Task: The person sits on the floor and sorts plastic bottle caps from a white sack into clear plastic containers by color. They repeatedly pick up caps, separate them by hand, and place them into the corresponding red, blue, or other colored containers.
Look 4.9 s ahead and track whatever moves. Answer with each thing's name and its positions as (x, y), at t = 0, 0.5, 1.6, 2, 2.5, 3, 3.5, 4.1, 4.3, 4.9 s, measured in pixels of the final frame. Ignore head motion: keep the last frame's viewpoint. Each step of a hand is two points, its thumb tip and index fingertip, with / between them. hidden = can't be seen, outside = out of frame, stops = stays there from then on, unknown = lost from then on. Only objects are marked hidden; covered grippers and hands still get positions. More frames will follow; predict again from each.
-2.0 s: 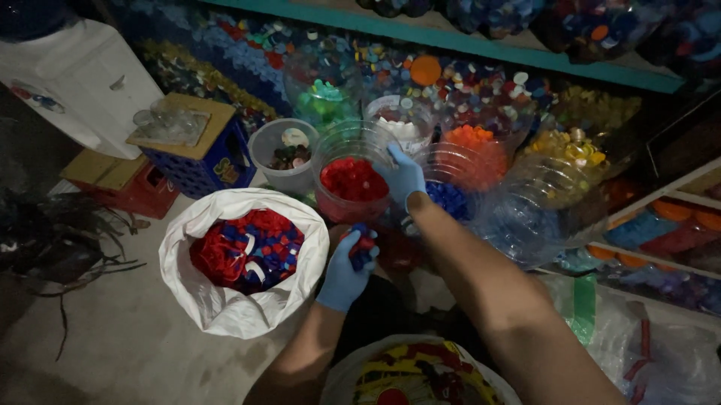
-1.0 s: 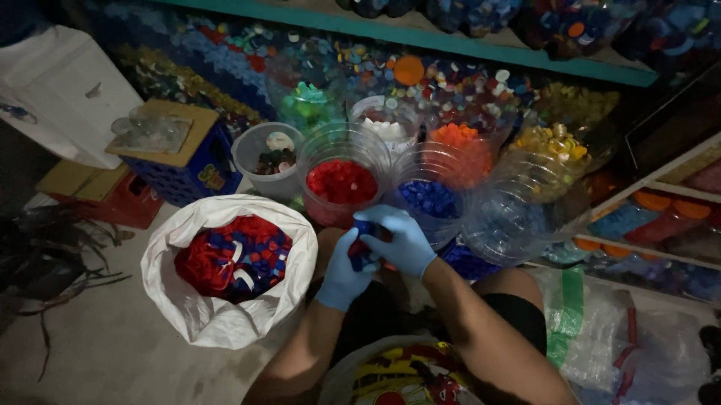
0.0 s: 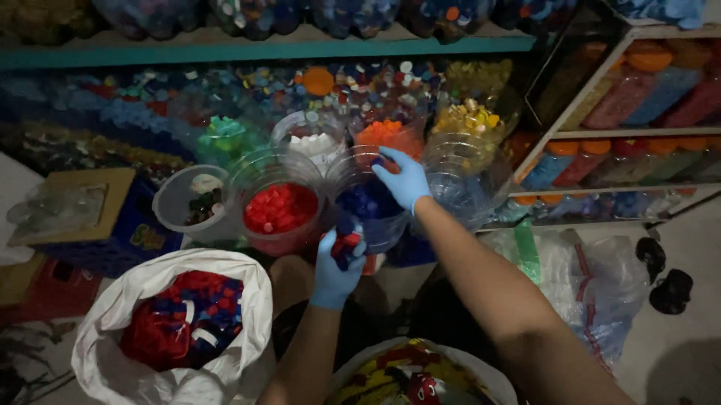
handful of red and blue bottle caps: (346, 246) (354, 249) (312, 281) (320, 271) (319, 263) (310, 260) (314, 258) (317, 255) (321, 257) (325, 256)
small black hand tool: hidden (378, 207) hidden hidden hidden hidden hidden hidden hidden (367, 243)
dark blue bottle cap: hidden hidden hidden hidden hidden hidden hidden (358, 198) (364, 184) hidden
left hand: (333, 230)/(351, 225) (341, 234)/(360, 232) (310, 262)/(305, 260) (316, 252)/(311, 249) (304, 247)/(310, 249) (283, 240)/(302, 236) (292, 240)/(305, 239) (296, 241)/(309, 238) (300, 241)/(312, 242) (306, 239)/(318, 238)
right hand: (373, 170)/(379, 154) (360, 214)/(359, 200) (341, 203)/(339, 183) (358, 195)/(362, 178) (319, 253)/(312, 235) (316, 281)/(307, 266) (329, 280)/(312, 266) (358, 211)/(352, 189) (365, 196)/(365, 175) (349, 243)/(347, 230)

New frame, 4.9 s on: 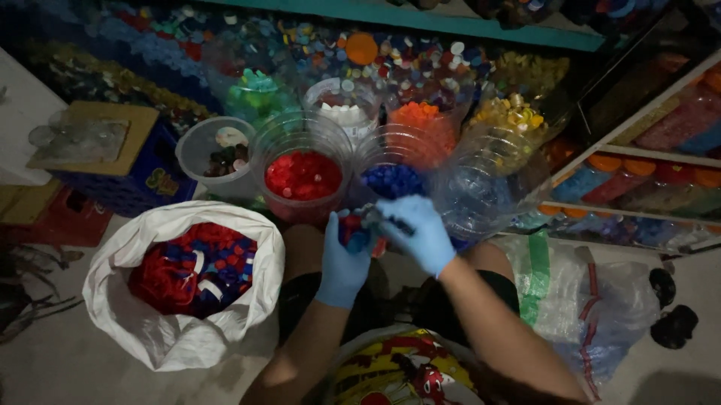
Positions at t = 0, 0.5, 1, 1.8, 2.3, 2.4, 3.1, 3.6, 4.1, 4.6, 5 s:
small black hand tool: (400, 226) hidden hidden (417, 181) (397, 232) (398, 232) (401, 230) (404, 229) (413, 178) (400, 236) (404, 227)
light blue bottle cap: hidden hidden hidden (357, 244) (360, 239) hidden hidden hidden (406, 174) hidden hidden
left hand: (337, 212)/(348, 212) (335, 214)/(350, 214) (331, 213)/(344, 213) (332, 217)/(343, 220) (334, 213)/(348, 213) (336, 210)/(351, 211) (346, 209)/(365, 209) (338, 218)/(351, 217) (337, 218)/(349, 221) (342, 215)/(355, 217) (342, 215)/(359, 217)
right hand: (382, 224)/(382, 210) (360, 259)/(367, 235) (374, 246)/(369, 224) (404, 186)/(408, 167) (384, 232)/(383, 212) (373, 246)/(375, 220) (375, 249)/(378, 225) (389, 231)/(390, 208) (401, 183)/(408, 163) (381, 235)/(383, 211) (365, 253)/(368, 231)

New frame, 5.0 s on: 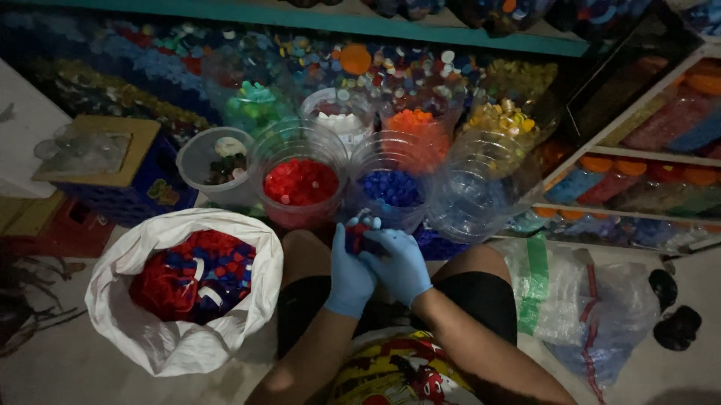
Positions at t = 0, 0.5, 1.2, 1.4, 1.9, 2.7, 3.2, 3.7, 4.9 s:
handful of red and blue bottle caps: (356, 237) (353, 240) (354, 239) (355, 240) (362, 250) (366, 245) (368, 243) (363, 246) (371, 251)
left hand: (339, 217)/(355, 219) (338, 221)/(348, 219) (337, 220)/(347, 220) (336, 222)/(348, 221) (345, 233)/(357, 228) (348, 220)/(364, 216) (355, 224)/(372, 221) (344, 231)/(357, 227) (356, 235)/(368, 233)
right hand: (362, 254)/(365, 232) (388, 213)/(384, 201) (400, 179)/(405, 164) (399, 180)/(403, 165) (369, 271)/(372, 246) (366, 267)/(368, 242) (367, 263)/(365, 254) (395, 227)/(389, 217) (373, 267)/(374, 246)

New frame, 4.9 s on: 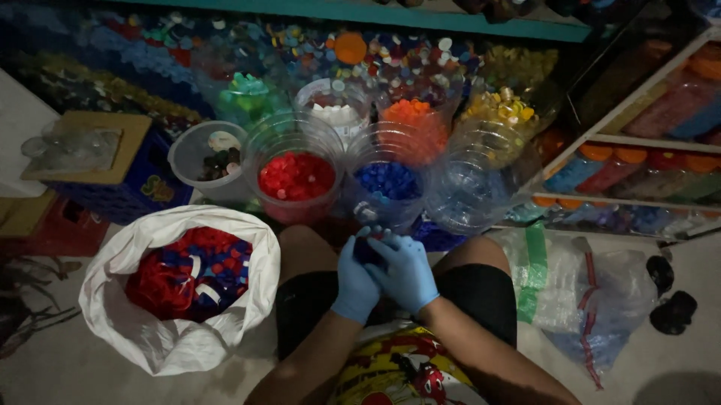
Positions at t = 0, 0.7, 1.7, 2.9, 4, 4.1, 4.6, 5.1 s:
small black hand tool: hidden hidden hidden (386, 217) (404, 222) (406, 199) hidden hidden
right hand: (369, 265)/(369, 243) (374, 262)/(368, 248) (378, 248)/(376, 236) (372, 219)/(379, 213) (387, 223)/(390, 202) (391, 199)/(394, 181) (396, 161)/(404, 147) (365, 231)/(363, 218)

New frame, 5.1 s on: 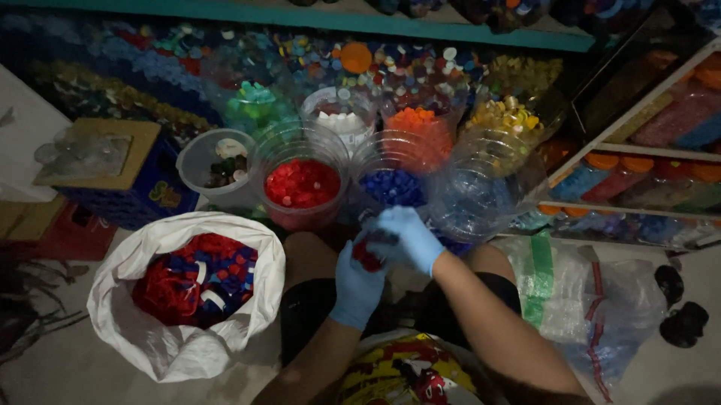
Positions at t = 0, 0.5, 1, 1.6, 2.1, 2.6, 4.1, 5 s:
handful of red and blue bottle caps: (367, 255) (360, 258) (345, 263) (333, 259) (350, 256) (351, 256) (329, 258) hidden
left hand: (351, 241)/(365, 236) (341, 241)/(356, 235) (329, 245)/(341, 240) (317, 240)/(327, 231) (318, 227)/(337, 228) (328, 247)/(348, 227) (313, 248)/(329, 233) (324, 237)/(346, 234)
right hand: (369, 239)/(367, 226) (360, 238)/(353, 218) (311, 175)/(314, 163) (334, 228)/(328, 214) (356, 276)/(364, 253) (358, 269)/(363, 251) (314, 240)/(316, 228) (353, 261)/(348, 238)

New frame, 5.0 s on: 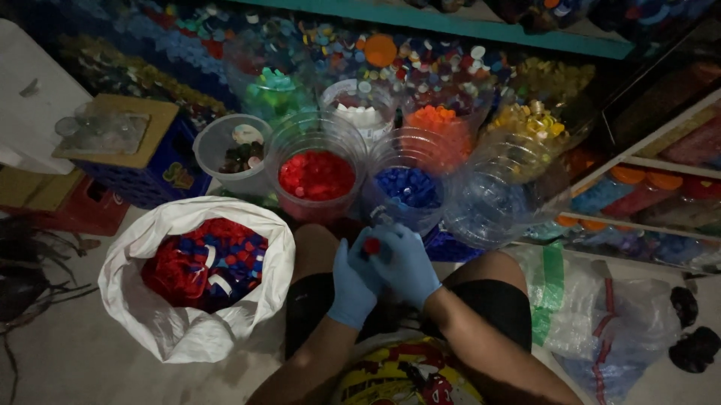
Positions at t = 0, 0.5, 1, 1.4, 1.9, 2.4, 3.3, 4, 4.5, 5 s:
small black hand tool: hidden hidden hidden hidden (411, 227) (414, 245) (418, 273) (404, 271) stops
red bottle cap: (371, 245) (347, 170) hidden hidden hidden hidden hidden hidden hidden hidden
dark blue bottle cap: hidden (359, 251) (350, 252) (361, 244) (404, 222) (433, 161) hidden hidden hidden hidden
left hand: (342, 229)/(363, 229) (333, 236)/(355, 227) (331, 238)/(348, 227) (327, 233)/(355, 219) (357, 231)/(382, 223) (356, 243)/(374, 235) (280, 260)/(292, 273) (260, 276)/(224, 251) (274, 276)/(264, 255) (226, 265)/(228, 242)
right hand: (368, 256)/(366, 233) (343, 180)/(342, 157) (342, 170)/(347, 152) (357, 254)/(354, 232) (400, 231)/(399, 209) (430, 168)/(435, 152) (409, 276)/(402, 272) (394, 275)/(392, 272) stops

